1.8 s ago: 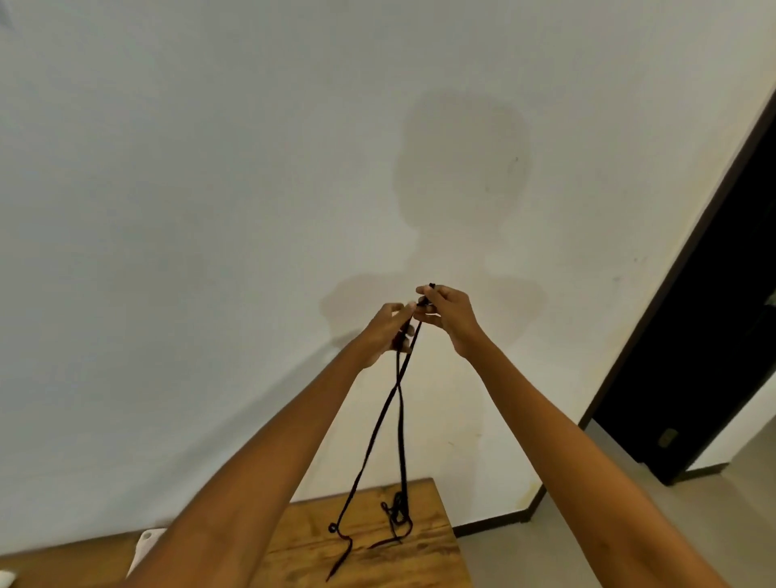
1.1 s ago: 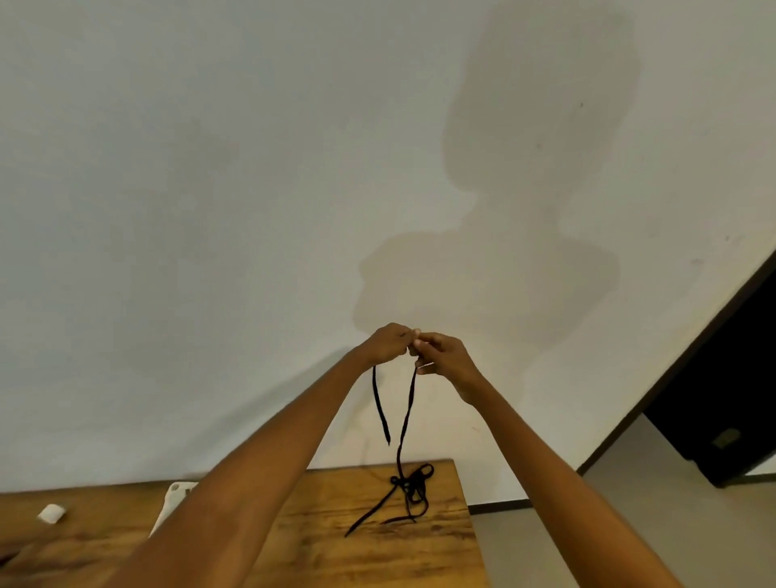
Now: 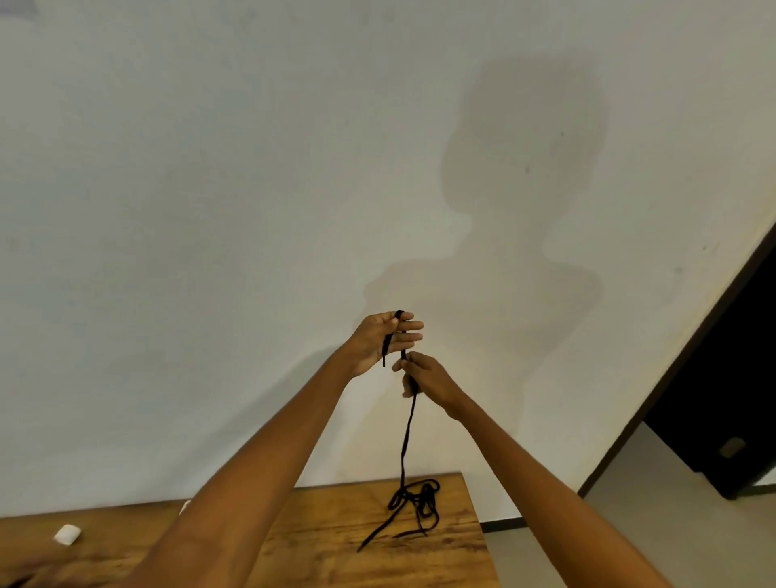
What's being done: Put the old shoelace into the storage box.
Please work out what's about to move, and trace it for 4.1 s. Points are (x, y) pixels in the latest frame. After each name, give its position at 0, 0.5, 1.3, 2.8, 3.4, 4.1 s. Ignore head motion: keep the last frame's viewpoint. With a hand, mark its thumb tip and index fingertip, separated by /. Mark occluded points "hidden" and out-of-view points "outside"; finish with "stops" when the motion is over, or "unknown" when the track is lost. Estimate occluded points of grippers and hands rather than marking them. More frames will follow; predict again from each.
black shoelace: (407, 430) (458, 353) (455, 317) (421, 295) (426, 274) (433, 270)
left hand: (399, 318)/(413, 321) (403, 306)/(427, 315) (402, 266)/(427, 277) (423, 284)/(437, 275) (427, 265)/(444, 253) (422, 231)/(464, 252)
right hand: (404, 360)/(394, 372) (432, 268)/(429, 285) (437, 220)/(433, 242) (425, 298)/(428, 316) (449, 304)/(431, 305) (454, 259)/(451, 279)

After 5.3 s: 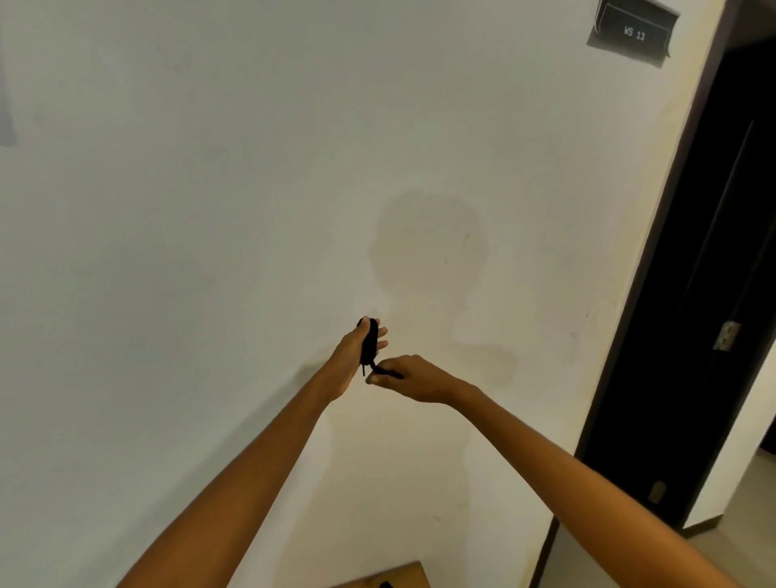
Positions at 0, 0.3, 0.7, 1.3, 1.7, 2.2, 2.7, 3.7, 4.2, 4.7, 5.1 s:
black shoelace: (369, 343) (377, 356) (381, 360) (366, 380) (351, 411) outside outside outside outside stops
left hand: (367, 319)/(383, 322) (380, 319)/(405, 346) (368, 325)/(390, 354) (350, 360)/(371, 375) (340, 407)/(346, 406) outside outside outside outside outside outside/(387, 578)
right hand: (372, 375)/(378, 387) (379, 328)/(389, 341) (385, 335)/(374, 356) (380, 370)/(367, 380) (365, 400)/(354, 407) outside outside outside outside outside outside

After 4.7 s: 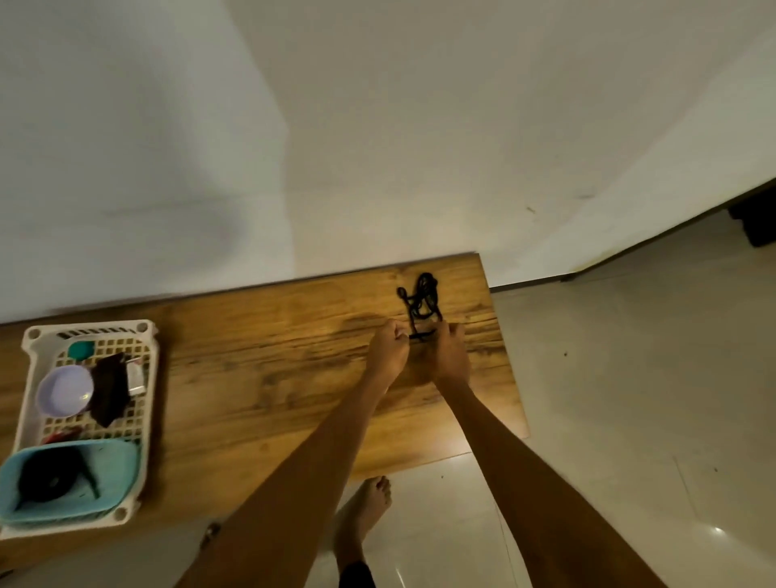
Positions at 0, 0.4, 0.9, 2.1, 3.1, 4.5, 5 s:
black shoelace: (422, 303) (437, 300) (580, 337) hidden hidden hidden hidden
left hand: (403, 331)/(408, 329) (426, 314)/(436, 299) unknown
right hand: (437, 346)/(437, 327) (443, 318)/(440, 316) unknown

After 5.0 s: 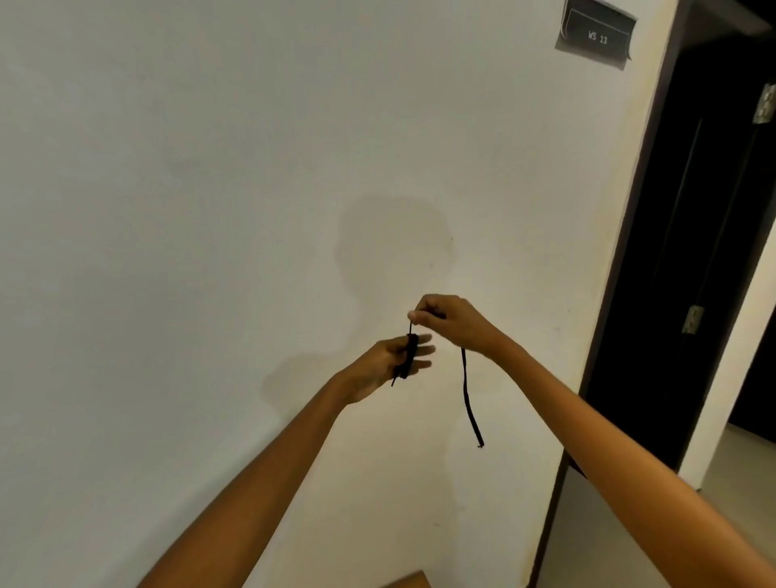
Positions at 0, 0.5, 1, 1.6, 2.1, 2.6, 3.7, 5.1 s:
black shoelace: (409, 354) (391, 342) (406, 352) (406, 373) (402, 399) (316, 517) outside outside
left hand: (410, 348)/(429, 339) (389, 333)/(403, 316) (403, 347)/(432, 335) (407, 360)/(430, 368) (409, 366)/(421, 393) (302, 497)/(310, 511) outside outside
right hand: (409, 312)/(416, 324) (399, 368)/(395, 384) (421, 325)/(426, 342) (419, 370)/(412, 376) (408, 373)/(408, 377) (316, 506)/(313, 492) outside outside

